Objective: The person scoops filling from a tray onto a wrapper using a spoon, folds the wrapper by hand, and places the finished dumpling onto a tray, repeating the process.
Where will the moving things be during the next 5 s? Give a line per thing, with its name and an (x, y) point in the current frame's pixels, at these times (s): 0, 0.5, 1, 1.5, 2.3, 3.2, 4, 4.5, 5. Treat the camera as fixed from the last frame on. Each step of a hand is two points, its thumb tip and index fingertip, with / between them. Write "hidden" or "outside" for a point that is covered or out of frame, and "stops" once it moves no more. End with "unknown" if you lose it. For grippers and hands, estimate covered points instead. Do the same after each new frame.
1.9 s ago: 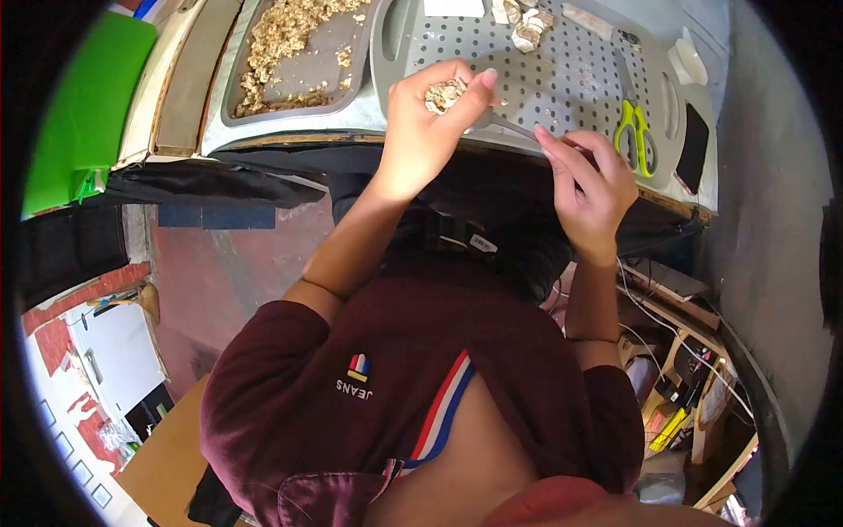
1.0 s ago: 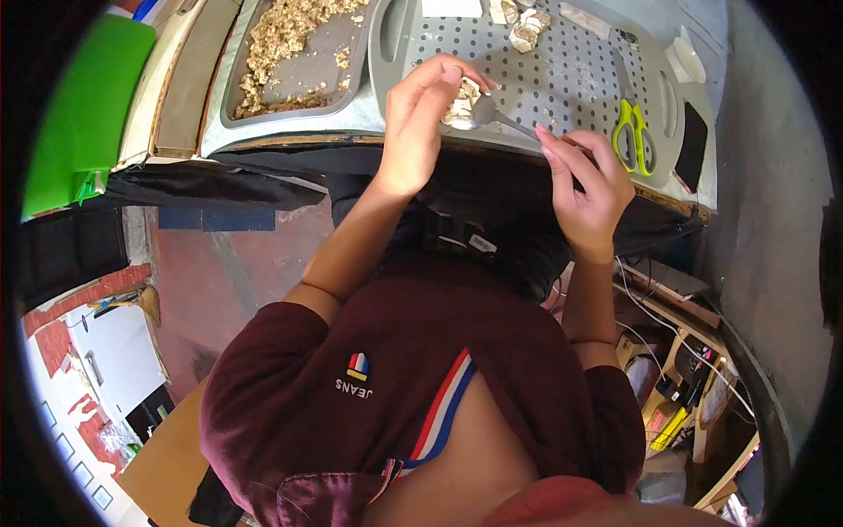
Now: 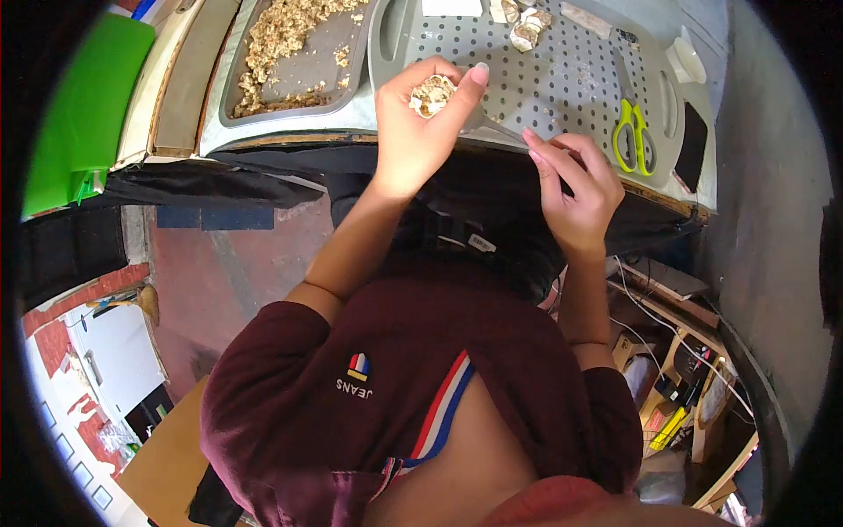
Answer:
filled dumpling: (432, 96) (440, 95) (446, 99) (444, 97) (402, 71) (418, 86) (452, 106) (451, 109) (441, 96)
metal spoon: (501, 128) (506, 129) (507, 129) (506, 129) (518, 128) (502, 126) stops
left hand: (478, 76)/(469, 95) (485, 94)/(476, 113) (493, 95)/(471, 106) (494, 96)/(471, 109) (394, 32)/(401, 55) (467, 66)/(465, 100) (450, 59)/(467, 109) (453, 66)/(468, 111) (491, 92)/(483, 66)
right hand: (537, 153)/(531, 136) (547, 156)/(542, 136) (546, 155)/(542, 138) (545, 156)/(541, 137) (559, 154)/(558, 140) (541, 152)/(538, 134) (544, 154)/(543, 136) stops

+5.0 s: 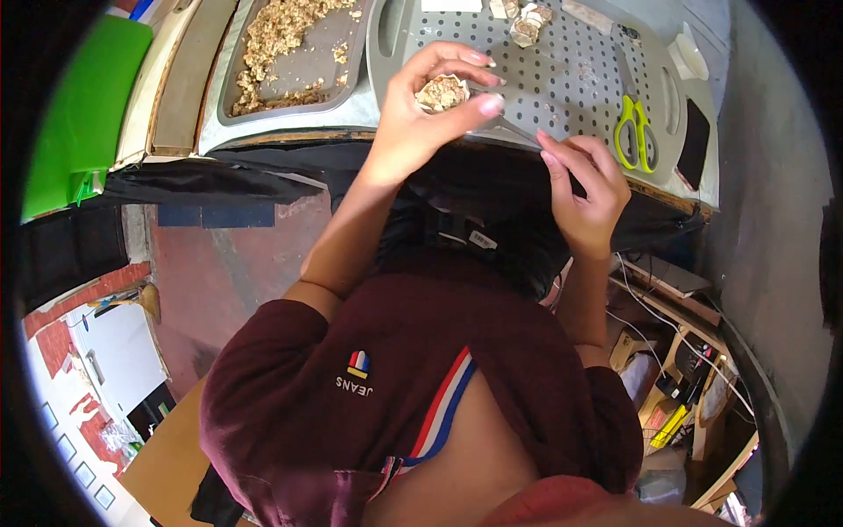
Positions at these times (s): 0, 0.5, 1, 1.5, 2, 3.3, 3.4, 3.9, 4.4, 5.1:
filled dumpling: (441, 94) (437, 97) (441, 93) (398, 74) (418, 69) (504, 98) (518, 88) (511, 74) (510, 92) (506, 109)
metal spoon: (508, 125) (502, 129) (504, 122) (510, 124) (520, 99) (578, 133) (584, 137) stops
left hand: (492, 89)/(484, 63) (483, 80)/(472, 105) (490, 89)/(451, 49) (435, 50)/(445, 69) (411, 35)/(440, 60) (458, 42)/(496, 67) (468, 47)/(487, 46) (507, 102)/(489, 48) (476, 87)/(502, 69) (473, 92)/(502, 88)
right hand: (547, 152)/(547, 134) (542, 155)/(539, 139) (542, 152)/(542, 134) (549, 152)/(548, 135) (552, 124)/(548, 111) (500, 110)/(505, 78) (515, 98)/(518, 70) (517, 90)/(516, 60) (497, 109)/(511, 62) (492, 122)/(499, 93)

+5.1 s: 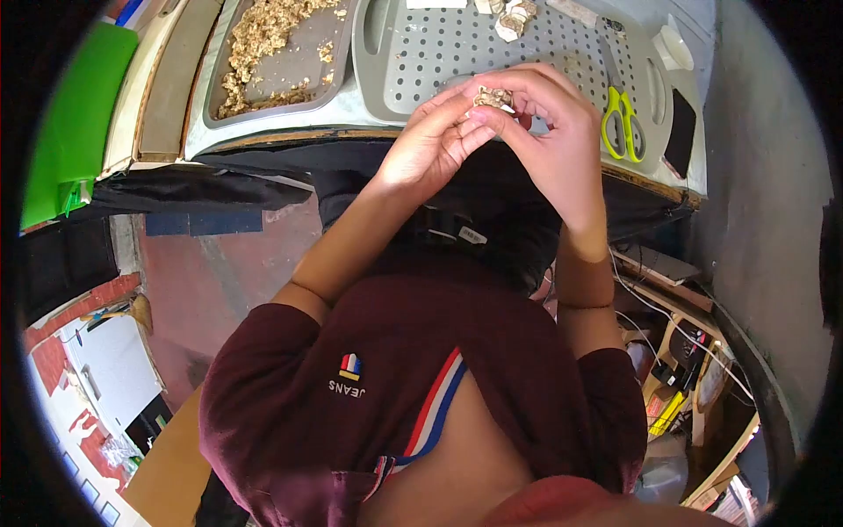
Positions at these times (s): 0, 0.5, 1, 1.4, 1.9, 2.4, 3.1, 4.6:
filled dumpling: (494, 101) (462, 115) (450, 126) (451, 123) (451, 118) (444, 117) stops
left hand: (460, 86)/(489, 81) (422, 67)/(477, 47) (405, 70)/(457, 45) (424, 64)/(464, 44) (442, 67)/(468, 40) (430, 66)/(459, 38) (433, 65)/(462, 36) (436, 69)/(466, 41)
right hand: (480, 115)/(487, 86) (459, 124)/(464, 98) (444, 136)/(449, 110) (444, 132)/(448, 108) (457, 129)/(459, 103) (467, 132)/(470, 106) (461, 134)/(459, 114) (456, 136)/(462, 104)

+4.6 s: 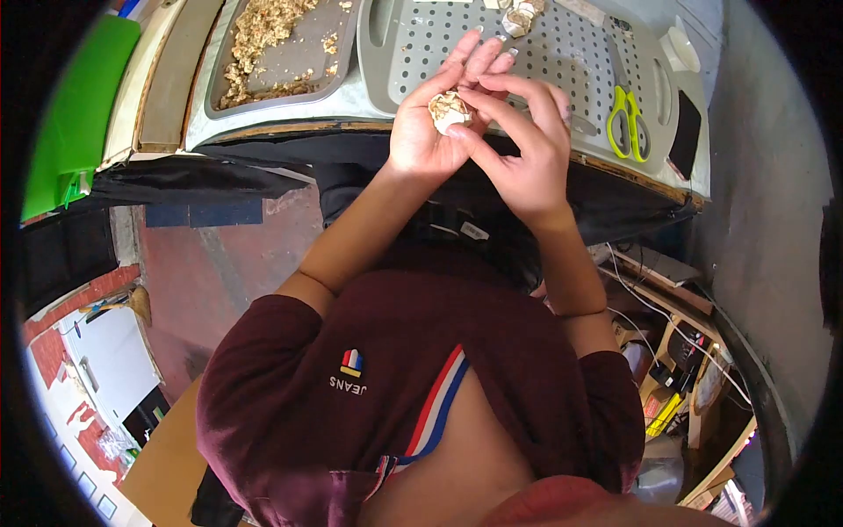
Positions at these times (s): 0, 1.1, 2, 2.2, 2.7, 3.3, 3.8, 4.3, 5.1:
filled dumpling: (449, 111) (453, 117) (456, 115) (459, 114) (454, 114) (463, 117) (467, 117) (526, 89) outside
left hand: (443, 61)/(473, 35) (470, 72)/(496, 38) (459, 61)/(484, 38) (457, 62)/(480, 34) (456, 64)/(475, 34) (454, 60)/(483, 35) (404, 52)/(456, 29) (365, 49)/(427, 14) (299, 84)/(342, 42)
right hand: (462, 130)/(468, 97) (470, 131)/(478, 108) (458, 140)/(478, 106) (458, 136)/(477, 105) (471, 136)/(489, 110) (479, 133)/(502, 78) (469, 134)/(459, 101) (553, 91)/(518, 60) (550, 3)/outside

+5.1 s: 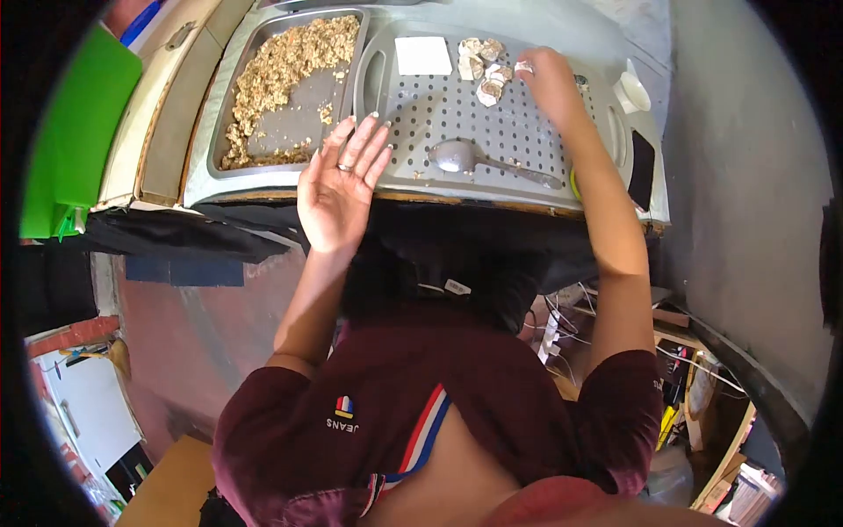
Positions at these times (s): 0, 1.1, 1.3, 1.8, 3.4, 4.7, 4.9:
right hand: (517, 72)/(520, 57) (509, 60)/(509, 53) (518, 61)/(510, 48) (514, 69)/(503, 44) (515, 64)/(505, 55) (466, 71)/(475, 49) (468, 64)/(480, 47)

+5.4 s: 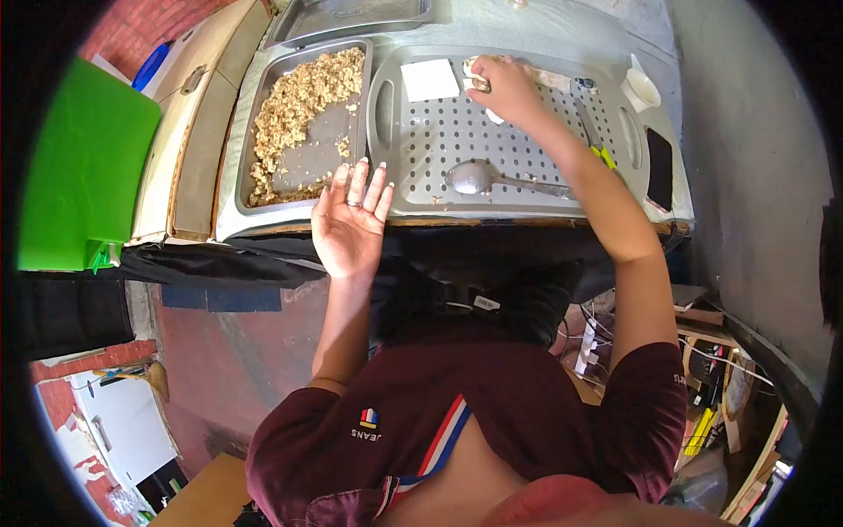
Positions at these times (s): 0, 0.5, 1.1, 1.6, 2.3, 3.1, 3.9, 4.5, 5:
right hand: (471, 90)/(477, 70) (526, 90)/(507, 70) (485, 72)/(465, 69) (482, 68)/(464, 61) (481, 67)/(464, 60) (510, 94)/(493, 87) (513, 96)/(496, 89) (511, 102)/(498, 94) (509, 95)/(502, 92)

